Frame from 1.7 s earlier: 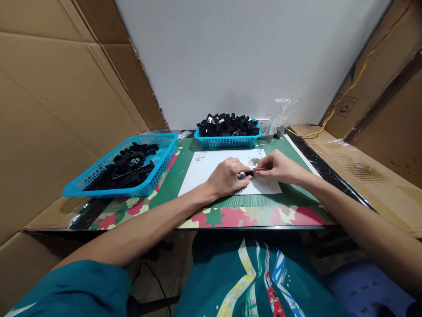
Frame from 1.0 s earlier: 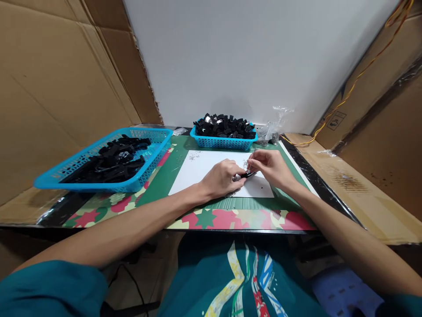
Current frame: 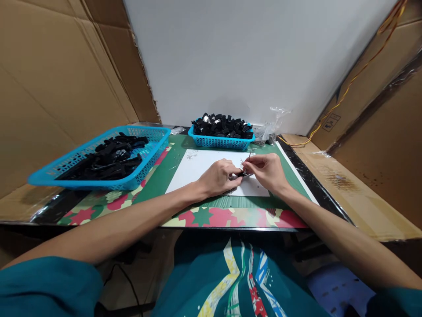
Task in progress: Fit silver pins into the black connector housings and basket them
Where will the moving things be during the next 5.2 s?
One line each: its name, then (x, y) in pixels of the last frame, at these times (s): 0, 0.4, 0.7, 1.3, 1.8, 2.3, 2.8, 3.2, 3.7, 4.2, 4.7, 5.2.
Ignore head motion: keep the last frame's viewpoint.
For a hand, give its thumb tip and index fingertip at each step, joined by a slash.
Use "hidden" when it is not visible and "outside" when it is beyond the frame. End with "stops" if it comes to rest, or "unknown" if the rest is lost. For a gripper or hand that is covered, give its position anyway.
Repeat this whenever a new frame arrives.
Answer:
black connector housing: (241, 174) (225, 153) (231, 155) (238, 158) (244, 174) stops
left hand: (242, 178)/(239, 181) (234, 154)/(228, 153) (239, 159)/(232, 155) (234, 159)/(239, 158) (242, 179)/(246, 177) (244, 182)/(247, 181) (246, 185)/(249, 181) (245, 185)/(249, 181) (243, 183)/(247, 178) stops
right hand: (244, 162)/(245, 169) (260, 159)/(256, 164) (250, 170)/(250, 173) (252, 167)/(254, 171) (251, 167)/(255, 171) (252, 170)/(256, 173) (250, 170)/(255, 174) (253, 170)/(254, 173) (255, 171)/(253, 172) (254, 172)/(254, 173) (255, 159)/(252, 164) (244, 158)/(253, 161)

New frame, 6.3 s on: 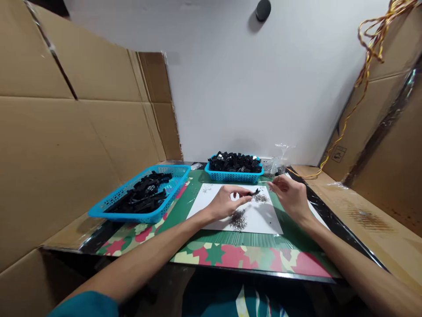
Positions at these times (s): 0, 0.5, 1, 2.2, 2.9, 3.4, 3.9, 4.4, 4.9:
black connector housing: (253, 194) (233, 144) hidden hidden hidden hidden hidden hidden hidden
black connector housing: hidden hidden hidden (167, 160) (242, 174) (238, 185) (253, 190) stops
left hand: (251, 197)/(252, 193) (235, 144)/(235, 145) (211, 142)/(214, 143) (167, 167)/(171, 162) (243, 179)/(240, 174) (243, 183)/(245, 182) (258, 196)/(255, 198) (257, 195)/(256, 199) (258, 192)/(255, 196)
right hand: (267, 182)/(273, 188) (266, 183)/(272, 190) (270, 185)/(272, 189) (249, 216)/(250, 220) (250, 209)/(250, 215) (257, 196)/(258, 203) (255, 195)/(258, 204) (256, 192)/(260, 202) (257, 196)/(257, 194)

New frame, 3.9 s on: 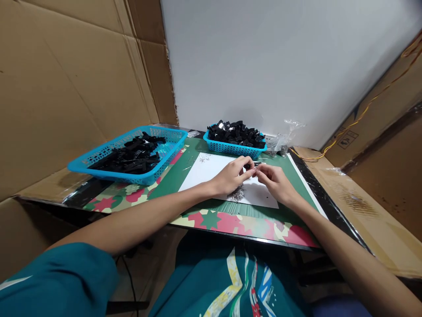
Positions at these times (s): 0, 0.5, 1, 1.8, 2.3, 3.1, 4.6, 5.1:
left hand: (258, 171)/(254, 173) (257, 169)/(255, 174) (258, 167)/(254, 170) (259, 167)/(254, 170) (261, 167)/(257, 172) (255, 165)/(256, 163) (251, 169)/(254, 171) (253, 172)/(253, 172)
right hand: (254, 170)/(256, 179) (256, 167)/(258, 177) (257, 171)/(256, 169) (263, 171)/(256, 173) (263, 170)/(254, 171) (262, 166)/(264, 170) (261, 175)/(261, 184) (257, 176)/(255, 179)

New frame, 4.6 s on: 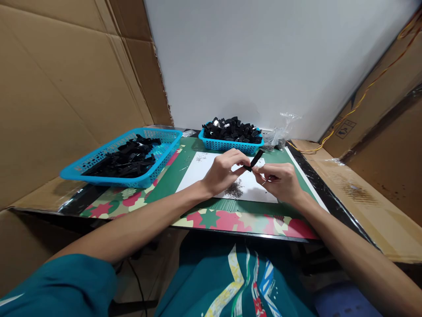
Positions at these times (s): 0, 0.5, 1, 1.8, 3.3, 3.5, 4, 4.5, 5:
black connector housing: (255, 160) (255, 161) (257, 163) (253, 167) (249, 178) (252, 178) (256, 176) (237, 157) (252, 163)
left hand: (248, 166)/(250, 167) (249, 169)/(249, 169) (252, 170)/(251, 166) (255, 172)/(256, 165) (249, 178)/(253, 174) (250, 178)/(253, 175) (250, 176)/(252, 173) (243, 159)/(239, 155) (252, 170)/(252, 173)
right hand: (257, 171)/(258, 181) (254, 172)/(252, 175) (260, 168)/(254, 171) (259, 169)/(258, 173) (256, 179)/(251, 182) (257, 177)/(253, 176) (261, 166)/(260, 169) (254, 178)/(255, 180) (256, 170)/(257, 173)

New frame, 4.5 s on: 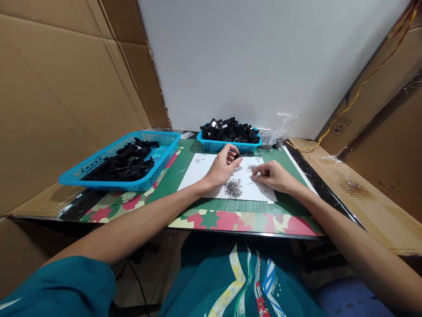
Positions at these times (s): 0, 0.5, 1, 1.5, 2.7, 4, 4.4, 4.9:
black connector housing: (235, 158) (251, 163) (253, 160) (254, 153) (256, 157) (250, 166) (255, 160) (254, 163)
left hand: (242, 159)/(238, 155) (250, 170)/(251, 173) (251, 166)/(247, 173) (251, 163)/(252, 159) (255, 170)/(250, 161) (252, 171)/(252, 165) (248, 169)/(251, 163) (249, 168)/(253, 164)
right hand: (253, 178)/(254, 180) (254, 170)/(256, 172) (254, 170)/(250, 171) (257, 165)/(256, 166) (255, 168)/(252, 172) (256, 168)/(252, 170) (256, 165)/(253, 167) (257, 165)/(252, 164)

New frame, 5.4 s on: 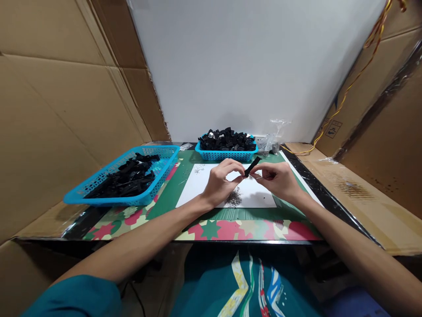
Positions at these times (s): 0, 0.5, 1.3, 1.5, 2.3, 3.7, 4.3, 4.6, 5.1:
left hand: (246, 175)/(246, 176) (246, 174)/(246, 176) (248, 175)/(244, 176) (247, 175)/(245, 177) (245, 175)/(244, 178) (252, 179)/(248, 172) (253, 179)/(249, 173) (254, 177)/(249, 171) (252, 180)/(253, 173)

